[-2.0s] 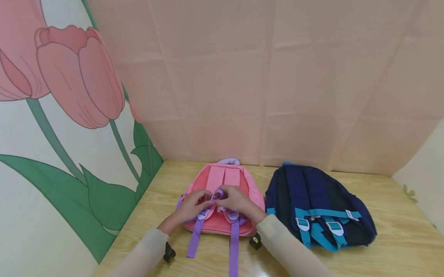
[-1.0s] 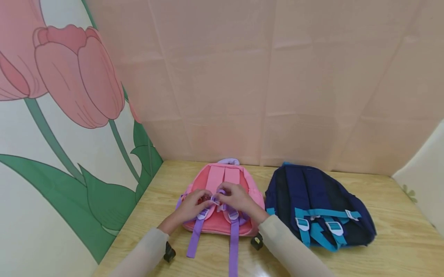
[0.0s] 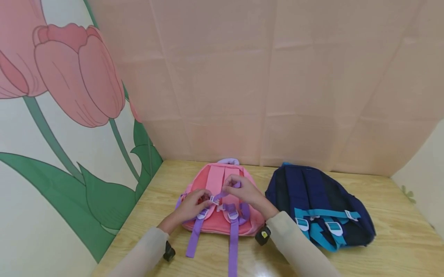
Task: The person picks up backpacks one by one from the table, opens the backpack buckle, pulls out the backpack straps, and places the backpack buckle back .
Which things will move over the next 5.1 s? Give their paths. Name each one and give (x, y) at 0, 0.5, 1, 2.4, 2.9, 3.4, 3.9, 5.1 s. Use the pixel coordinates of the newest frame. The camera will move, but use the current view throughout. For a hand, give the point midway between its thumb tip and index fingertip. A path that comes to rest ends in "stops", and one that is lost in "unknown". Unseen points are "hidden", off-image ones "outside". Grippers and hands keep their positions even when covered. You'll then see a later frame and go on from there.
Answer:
purple chest strap with white buckle: (221, 195) (216, 199) (216, 199) (220, 199) (220, 199) (223, 200) (225, 200) (229, 200)
right hand: (232, 190) (225, 198) (221, 201) (228, 202) (230, 202) (233, 202) (235, 202) (243, 203)

